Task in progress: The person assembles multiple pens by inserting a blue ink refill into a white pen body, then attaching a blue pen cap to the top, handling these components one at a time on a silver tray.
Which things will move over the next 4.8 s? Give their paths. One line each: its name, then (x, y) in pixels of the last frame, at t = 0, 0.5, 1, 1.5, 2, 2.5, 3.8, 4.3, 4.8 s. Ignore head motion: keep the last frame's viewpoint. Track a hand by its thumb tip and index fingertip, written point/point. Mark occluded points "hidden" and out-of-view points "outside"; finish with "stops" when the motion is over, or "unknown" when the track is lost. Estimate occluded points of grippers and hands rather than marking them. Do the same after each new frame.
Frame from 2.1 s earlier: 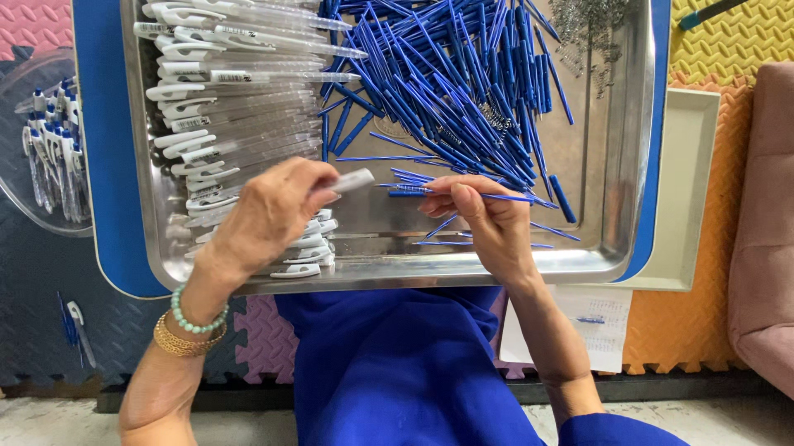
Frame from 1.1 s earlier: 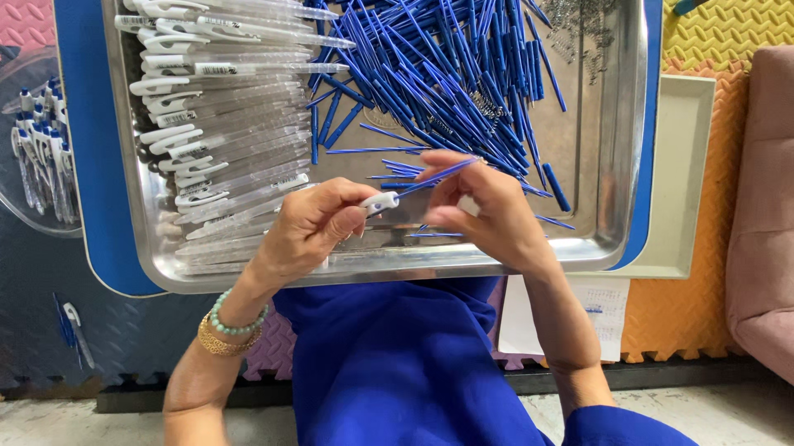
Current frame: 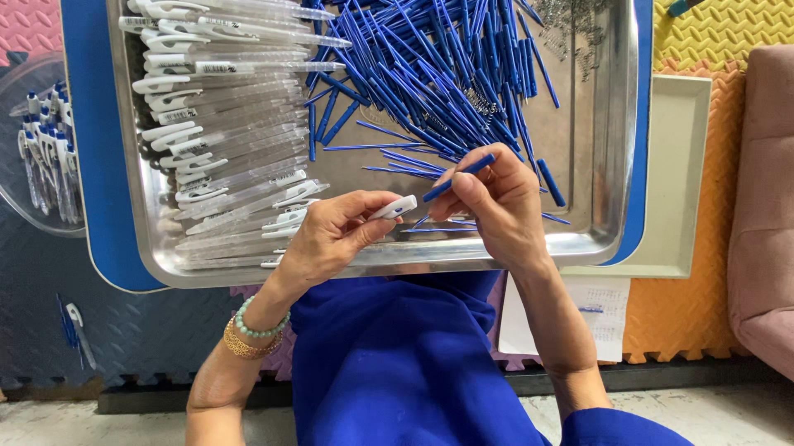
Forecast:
clear pen body with white clip: (370, 218) (370, 220) (368, 220) (370, 220) (371, 220) (372, 219) (62, 239) (50, 166) hidden
blue pen cap: (459, 177) (451, 185) (444, 191) (442, 198) (442, 199) (438, 196) hidden hidden hidden
left hand: (393, 222)/(402, 201) (395, 224)/(403, 200) (394, 221)/(403, 199) (396, 221)/(407, 200) (396, 222)/(406, 201) (398, 219)/(406, 199) (52, 222)/(47, 209) (63, 161)/(55, 158) (33, 114)/(43, 125)
right hand: (459, 178)/(458, 168) (442, 188)/(450, 180) (441, 190)/(438, 181) (432, 198)/(433, 193) (434, 196)/(436, 193) (433, 194)/(438, 181) (514, 175)/(512, 162) (481, 180)/(467, 172) (490, 127)/(498, 118)

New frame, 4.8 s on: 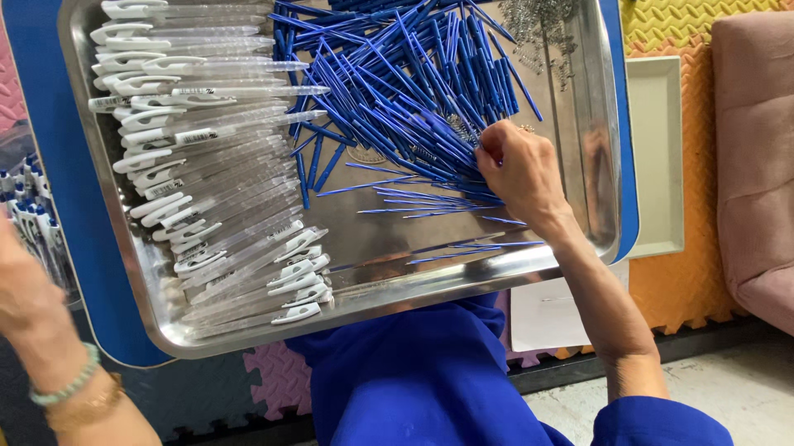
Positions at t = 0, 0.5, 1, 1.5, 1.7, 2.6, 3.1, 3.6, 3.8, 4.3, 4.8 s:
thin blue ink refill: hidden (449, 210) (514, 210) (467, 209) (466, 231) (465, 255) (466, 246) (459, 240) (464, 239) (482, 221) (485, 220)
clear pen body with white clip: (223, 93) (223, 93) (223, 93) (223, 93) (223, 93) (223, 93) (223, 93) (223, 93) (223, 93) (206, 179) (229, 190)
small metal spring: hidden hidden (437, 235) (425, 237) (402, 229) (410, 248) (414, 259) (415, 258) (419, 255) (434, 232) (435, 229)
left hand: (14, 217)/(25, 224) (436, 228)/(438, 210) (441, 237)/(447, 226) (428, 242)/(434, 229) (409, 235)/(415, 216) (410, 261)/(417, 260) (414, 264)/(420, 246) (336, 199)/(333, 182) (262, 145)/(241, 118) (265, 147)/(263, 128) (281, 153)/(269, 138)
right hand: (476, 152)/(483, 143) (439, 228)/(446, 218) (470, 220)/(484, 213) (463, 229)/(463, 218) (479, 233)/(468, 225) (484, 251)/(458, 253) (469, 246)/(448, 248) (473, 231)/(455, 231) (475, 230)/(458, 234) (495, 215)/(474, 218) (497, 214)/(477, 217)

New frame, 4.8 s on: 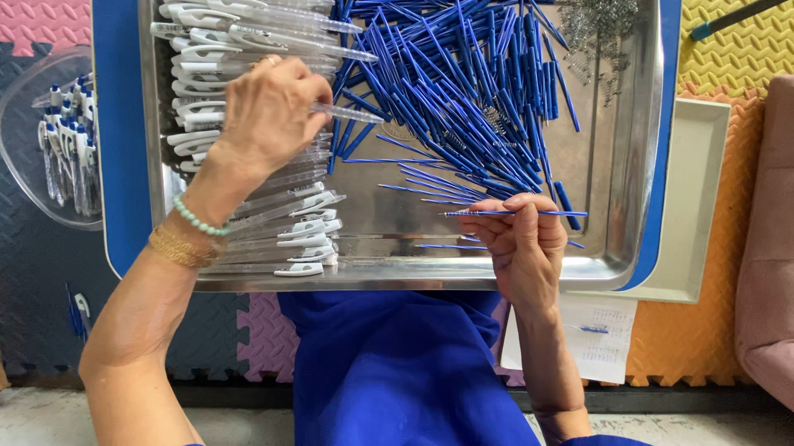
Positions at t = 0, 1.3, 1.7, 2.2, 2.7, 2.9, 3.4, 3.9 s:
thin blue ink refill: (515, 213) (504, 227) hidden hidden hidden hidden hidden hidden
clear pen body with white clip: (292, 103) (448, 199) (459, 229) (429, 222) (435, 228) (433, 231) (431, 235) (433, 247)
blue pen cap: (567, 206) (567, 206) (567, 206) (571, 204) (537, 201) (525, 194) (505, 232) (519, 228)
left hand: (326, 114)/(319, 97) (431, 203)/(433, 209) (460, 238)/(472, 216) (439, 229)/(448, 207) (446, 235)/(454, 213) (445, 239)/(453, 218) (449, 240)/(461, 220) (446, 260)/(464, 234)
right hand: (528, 209)/(508, 208) (465, 228)/(482, 205) (472, 243)/(478, 210) (570, 208)/(577, 188) (527, 212)/(540, 185) (508, 217)/(540, 157) (513, 233)/(506, 223) (510, 238)/(516, 217)

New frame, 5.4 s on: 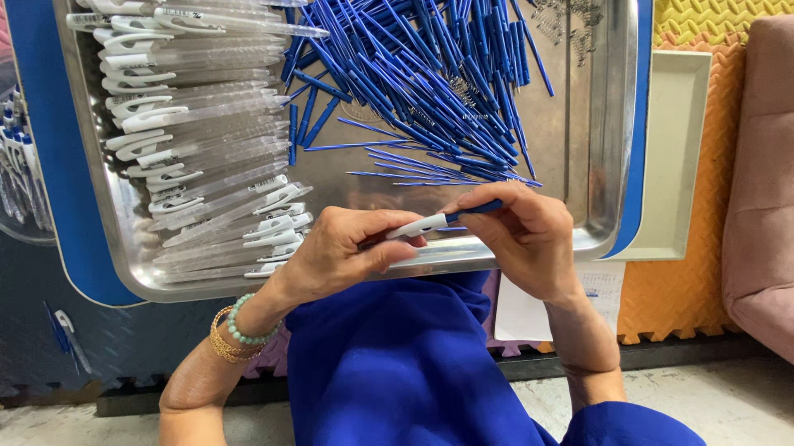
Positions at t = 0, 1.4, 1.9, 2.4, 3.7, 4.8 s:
thin blue ink refill: hidden hidden hidden hidden (551, 182) (473, 231)
small metal spring: hidden hidden hidden hidden (436, 164) (417, 227)
right hand: (461, 216)/(460, 203) (548, 131)/(551, 116) outside (532, 32)/(535, 30) (507, 177)/(515, 173) (429, 228)/(435, 220)

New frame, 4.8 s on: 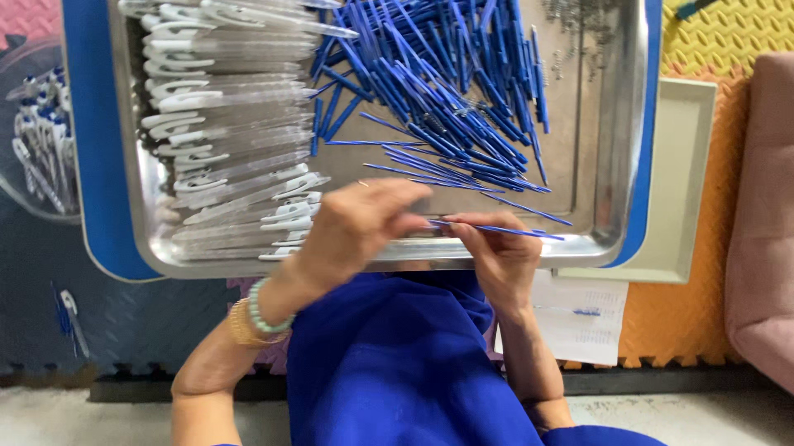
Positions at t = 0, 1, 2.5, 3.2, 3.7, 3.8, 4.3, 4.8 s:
thin blue ink refill: (494, 229) (513, 251) hidden hidden hidden hidden hidden hidden
clear pen body with white clip: hidden (371, 250) (404, 254) (406, 248) (410, 258) stops
blue pen cap: hidden hidden hidden (492, 228) (486, 227) (483, 230) (475, 243) (454, 241)
small metal spring: (439, 223) (442, 244) hidden hidden hidden hidden hidden hidden
left hand: (422, 220)/(427, 190) (390, 253)/(411, 233) (413, 261)/(427, 229) (430, 257)/(435, 233) (436, 267)/(441, 237) stops
right hand: (451, 224)/(457, 217) (452, 247)/(463, 241) (502, 190)/(504, 177) (477, 242)/(482, 219) (493, 224)/(490, 215) (487, 227)/(484, 216) (473, 241)/(465, 232) (455, 246)/(468, 221)

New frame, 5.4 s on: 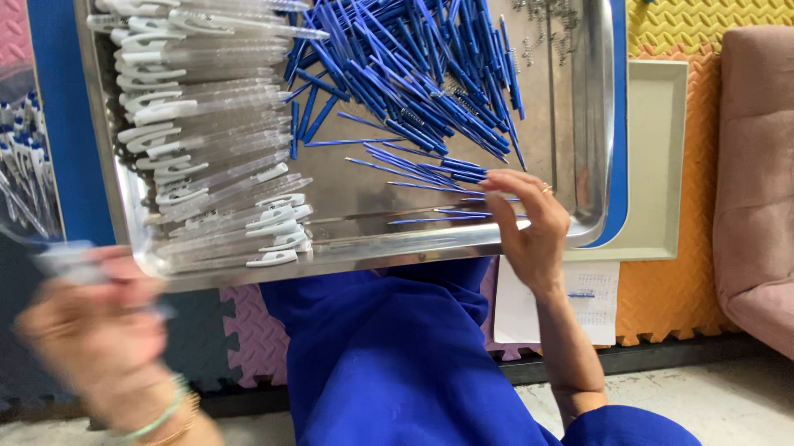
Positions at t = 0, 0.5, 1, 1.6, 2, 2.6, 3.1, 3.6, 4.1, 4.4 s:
clear pen body with white clip: (99, 275) (20, 209) hidden hidden hidden hidden hidden hidden hidden hidden
thin blue ink refill: hidden hidden hidden hidden hidden (468, 142) (513, 150) (516, 157) (508, 159) (509, 158)
left hand: (96, 283)/(109, 270) (19, 189)/(27, 191) (39, 129)/(28, 177) (395, 121)/(402, 112) (411, 113)/(412, 113) (416, 118)/(411, 128) (419, 143)/(412, 129) (434, 152)/(445, 148) (422, 156)/(434, 151) (419, 158)/(430, 154)
right hand: (493, 193)/(491, 179) (527, 86)/(533, 77) (519, 51)/(512, 45) (455, 135)/(448, 130) (448, 134)/(445, 133) (475, 143)/(452, 129) (483, 151)/(471, 143) (488, 150)/(472, 149) (479, 154)/(463, 154) (480, 152)/(462, 153)

